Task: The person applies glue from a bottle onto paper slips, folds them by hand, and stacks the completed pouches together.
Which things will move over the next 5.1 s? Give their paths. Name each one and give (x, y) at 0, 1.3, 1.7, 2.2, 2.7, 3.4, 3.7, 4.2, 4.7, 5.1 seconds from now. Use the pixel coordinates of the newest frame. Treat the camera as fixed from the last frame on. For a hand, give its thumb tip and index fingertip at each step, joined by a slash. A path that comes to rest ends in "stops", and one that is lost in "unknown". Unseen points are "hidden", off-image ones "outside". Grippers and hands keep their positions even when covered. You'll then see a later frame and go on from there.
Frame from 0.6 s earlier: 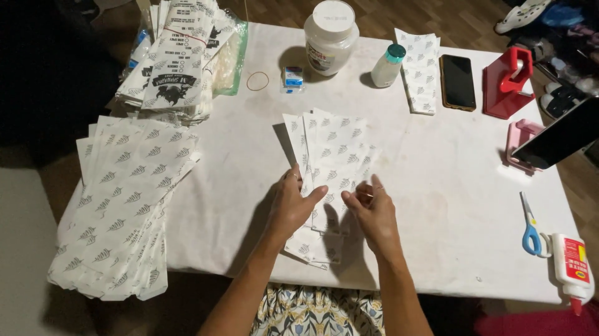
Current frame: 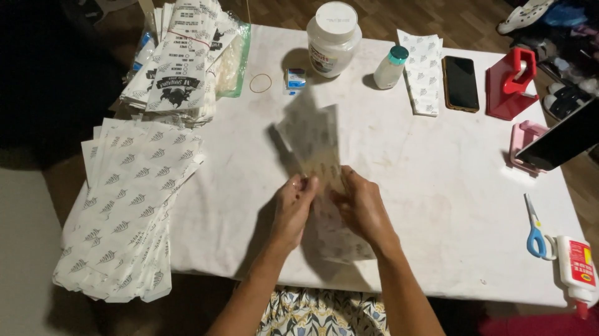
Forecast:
stack of white printed paper pouches: (323, 177) (330, 205) (340, 208) (347, 203) (342, 211) stops
left hand: (318, 175)/(321, 176) (274, 214)/(246, 179) (292, 213)/(278, 180) (297, 216)/(283, 185) (301, 213)/(290, 181) (302, 213)/(293, 188) stops
right hand: (328, 199)/(334, 175) (383, 219)/(396, 198) (418, 221)/(429, 199) (434, 211)/(436, 210) (448, 219)/(420, 187) (420, 216)/(419, 213) (416, 224)/(417, 219) (414, 221)/(414, 216) (411, 223)/(417, 219) (409, 224)/(417, 215)

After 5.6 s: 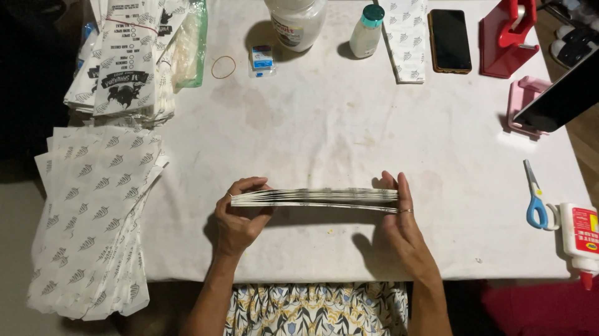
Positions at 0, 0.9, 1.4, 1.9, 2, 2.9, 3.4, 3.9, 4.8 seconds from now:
stack of white printed paper pouches: (314, 199) (322, 233) (267, 299) (291, 304) (296, 305) (339, 313) (442, 164) outside (415, 17)
left hand: (271, 207)/(265, 183) (275, 229)/(227, 176) (397, 324)/outside outside outside (387, 256)/(362, 259) (236, 208)/(217, 230) (174, 183)/(176, 197) (408, 62)/(400, 57)
right hand: (386, 215)/(401, 173) (411, 258)/(429, 228) (386, 317)/outside outside (424, 331)/(429, 317) (386, 279)/(378, 259) (429, 190)/(421, 178) (384, 159)/(385, 154) (442, 67)/(449, 73)

